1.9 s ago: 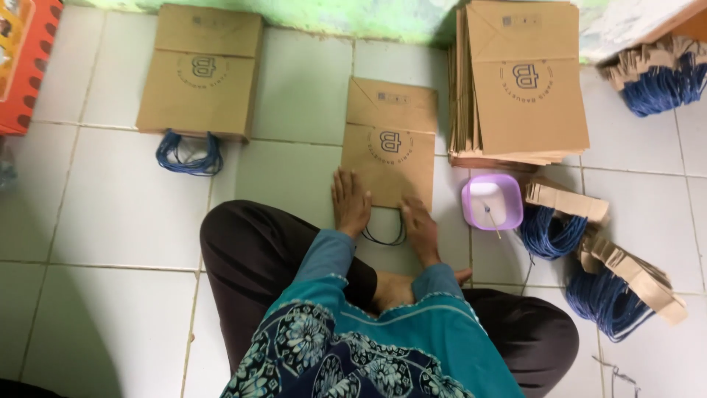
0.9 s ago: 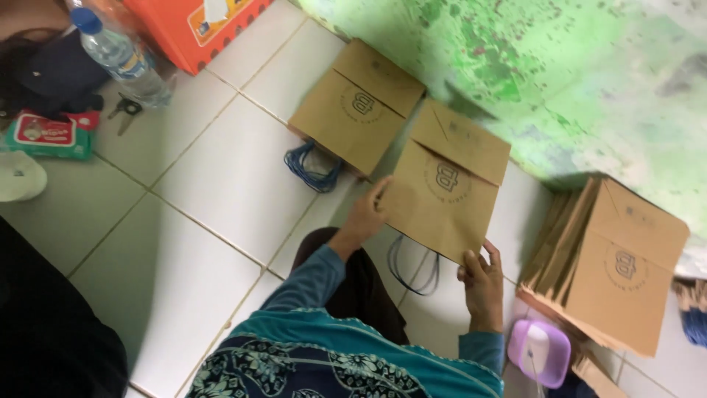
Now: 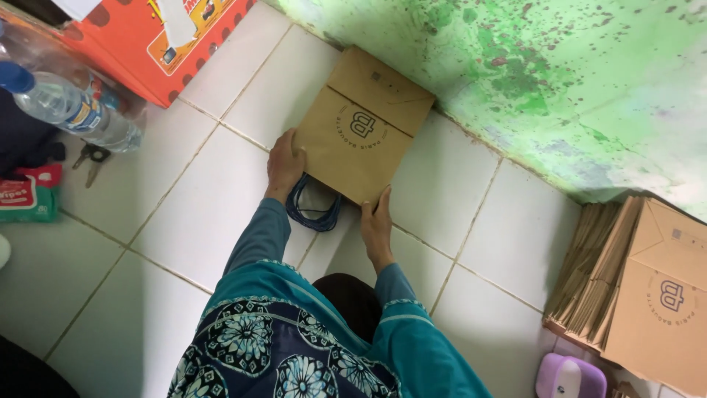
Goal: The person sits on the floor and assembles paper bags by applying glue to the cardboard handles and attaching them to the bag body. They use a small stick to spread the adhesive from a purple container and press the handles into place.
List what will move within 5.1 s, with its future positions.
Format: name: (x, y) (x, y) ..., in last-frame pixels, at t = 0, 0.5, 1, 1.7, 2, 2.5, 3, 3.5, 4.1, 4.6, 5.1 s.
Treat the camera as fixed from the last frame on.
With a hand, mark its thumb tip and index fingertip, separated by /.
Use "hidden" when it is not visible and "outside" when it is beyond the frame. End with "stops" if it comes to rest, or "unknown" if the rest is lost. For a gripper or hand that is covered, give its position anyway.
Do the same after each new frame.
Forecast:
brown paper bag with blue handles: (362, 126) (343, 114) stops
brown paper bag without handles: (665, 296) (665, 296) (665, 296) (663, 288) (674, 296) (600, 286) (489, 268) (491, 274) stops
left hand: (301, 150)/(294, 130) (378, 215)/(387, 207) (562, 343)/(555, 328) (616, 335)/(609, 301) (611, 331)/(600, 298) (520, 336)/(522, 300) (437, 298)/(430, 267) (517, 338)/(517, 345) outside/(634, 394) outside outside
right hand: (366, 202)/(391, 187) (415, 264)/(413, 253) (589, 393)/(584, 380) (678, 377)/(705, 379) outside (598, 389)/(614, 395) (491, 350)/(511, 346) outside outside outside outside

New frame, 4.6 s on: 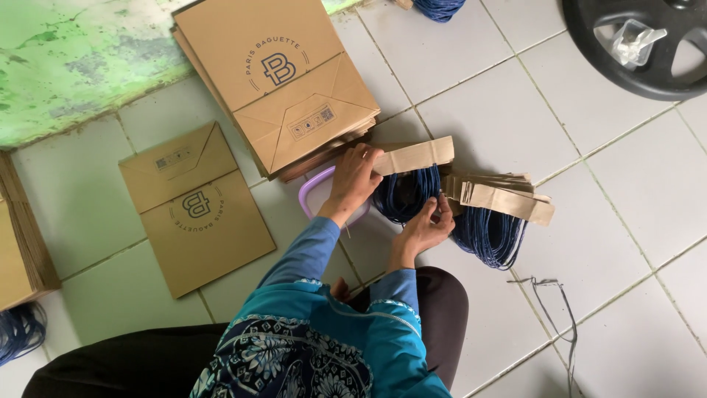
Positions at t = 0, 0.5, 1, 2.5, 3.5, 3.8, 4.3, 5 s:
blue cord handle with cardboard strip: (413, 163) (418, 163) (424, 162) (214, 308) (218, 291) (220, 293) (219, 297) (228, 289)
blue cord handle with cardboard strip: hidden hidden (424, 173) (227, 310) (236, 294) (236, 296) (234, 299) (240, 294)
small wooden glue stick: (337, 224) (337, 224) (337, 224) (337, 224) (352, 216) (357, 208) (342, 210) (279, 278)
left hand: (379, 178)/(379, 155) (382, 177)/(385, 151) (388, 176)/(390, 149) (198, 322)/(239, 286) (206, 286)/(246, 271) (227, 295)/(247, 275) (232, 302)/(244, 276) (245, 301)/(249, 270)
right hand: (433, 199)/(442, 197) (433, 195)/(443, 192) (440, 196)/(449, 192) (245, 334)/(248, 336) (353, 227)/(362, 219) (361, 225)/(365, 222) (352, 224)/(350, 221) (285, 300)/(283, 312)

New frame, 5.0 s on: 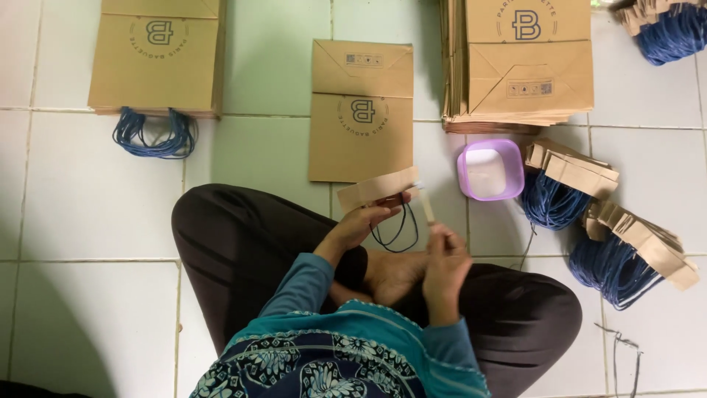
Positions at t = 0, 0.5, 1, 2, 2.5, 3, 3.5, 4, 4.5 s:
small wooden glue stick: (426, 207) (426, 201) (416, 204) (398, 205) (428, 198) (378, 213) (401, 208) (429, 199) (393, 205)
right hand: (436, 226)/(429, 236) (434, 223)/(434, 218) (428, 223)/(427, 216) (408, 226)/(408, 217) (437, 219)/(437, 212) (389, 234)/(389, 224) (407, 227)/(404, 224) (437, 223)/(437, 216) (407, 227)/(410, 221)

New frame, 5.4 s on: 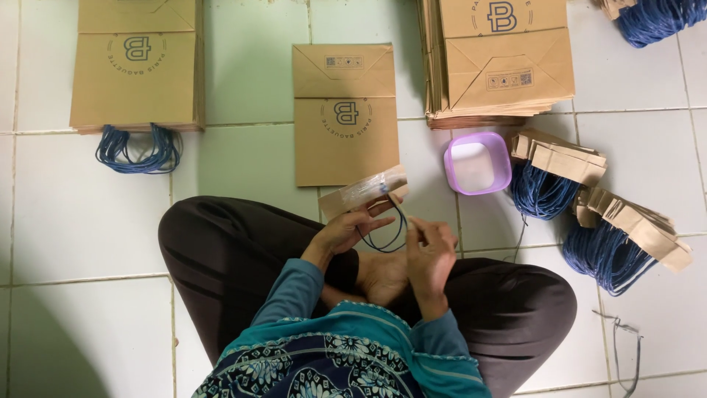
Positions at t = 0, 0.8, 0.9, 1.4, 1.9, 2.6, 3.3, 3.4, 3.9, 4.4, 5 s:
small wooden glue stick: (395, 206) (416, 201) (413, 200) (396, 207) (441, 199) (406, 206) (420, 202) (401, 207) (404, 198) (369, 214) (352, 219)
left hand: (372, 223)/(392, 185) (372, 224)/(388, 183) (371, 223)/(387, 185) (369, 223)/(386, 187) (368, 218)/(383, 187) (368, 220)/(385, 189) (370, 217)/(379, 210) (374, 216)/(374, 216) (384, 223)/(409, 200) (376, 223)/(390, 185) (377, 216)/(386, 187)
right hand: (411, 225)/(412, 218) (430, 223)/(428, 215) (425, 224)/(422, 217) (413, 226)/(412, 221) (445, 227)/(445, 220) (423, 225)/(421, 221) (434, 222)/(433, 219) (417, 221)/(416, 219) (403, 213)/(393, 215) (384, 225)/(386, 227) (368, 238)/(366, 231)

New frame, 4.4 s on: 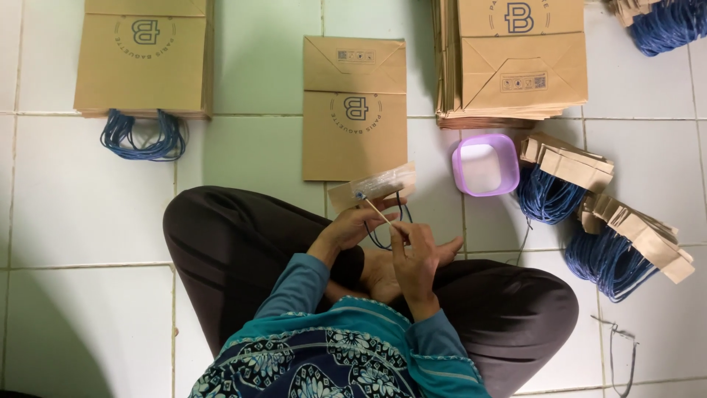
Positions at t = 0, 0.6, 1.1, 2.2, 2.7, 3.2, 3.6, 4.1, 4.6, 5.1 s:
small wooden glue stick: (376, 211) (358, 216) (479, 185) (402, 205) (365, 207) (370, 206) (352, 211) (343, 215) (344, 219) (354, 217)
left hand: (382, 220)/(398, 183) (383, 213)/(393, 185) (377, 209)/(390, 186) (385, 206)/(393, 182) (384, 203)/(393, 183) (384, 206)/(393, 184) (383, 205)/(393, 186) (380, 206)/(390, 185) stops
right hand: (391, 223)/(392, 225) (374, 235)/(373, 228) (487, 201)/(488, 198) (421, 225)/(419, 231) (382, 225)/(381, 218) (389, 227)/(386, 218) (370, 228)/(367, 220) (362, 233)/(359, 224) (363, 235)/(362, 228) (371, 234)/(370, 225)

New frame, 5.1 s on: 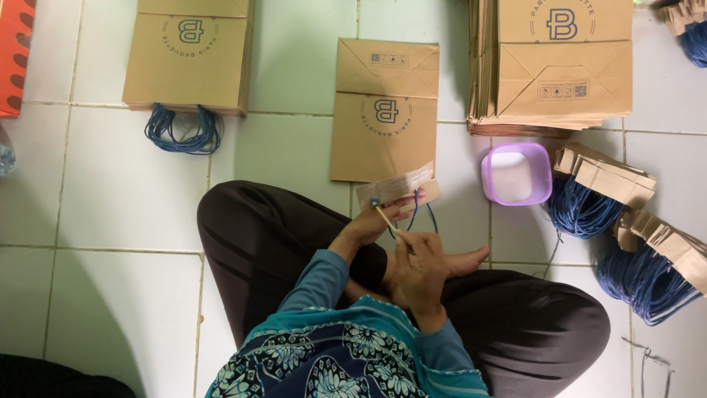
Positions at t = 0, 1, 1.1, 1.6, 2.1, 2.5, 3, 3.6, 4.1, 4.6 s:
blue cord handle with cardboard strip: (397, 190) (398, 191) (397, 191) (402, 194) (393, 189) (385, 194) (392, 200) (397, 192) (391, 187) (480, 179)
blue cord handle with cardboard strip: (413, 199) (414, 200) (415, 200) (417, 203) (416, 202) (414, 203) (420, 198) (408, 207) (421, 199) (430, 213)
small wooden glue stick: (386, 218) (402, 209) (385, 214) (400, 206) (509, 182) (509, 192) stops
left hand: (403, 210)/(412, 183) (405, 217)/(424, 191) (403, 215)/(422, 190) (411, 220)/(418, 215) (407, 212)/(420, 188) (413, 200)/(408, 190) (413, 207)/(409, 202) (408, 232)/(432, 190) (411, 207)/(414, 194) (405, 231)/(414, 206)
right hand: (399, 235)/(399, 226) (416, 227)/(415, 223) (398, 229)/(396, 222) (414, 227)/(409, 218) (510, 195)/(523, 194) (379, 233)/(387, 211) (369, 241)/(365, 223) (419, 212)/(430, 207) (408, 213)/(411, 215) (502, 211)/(499, 214)

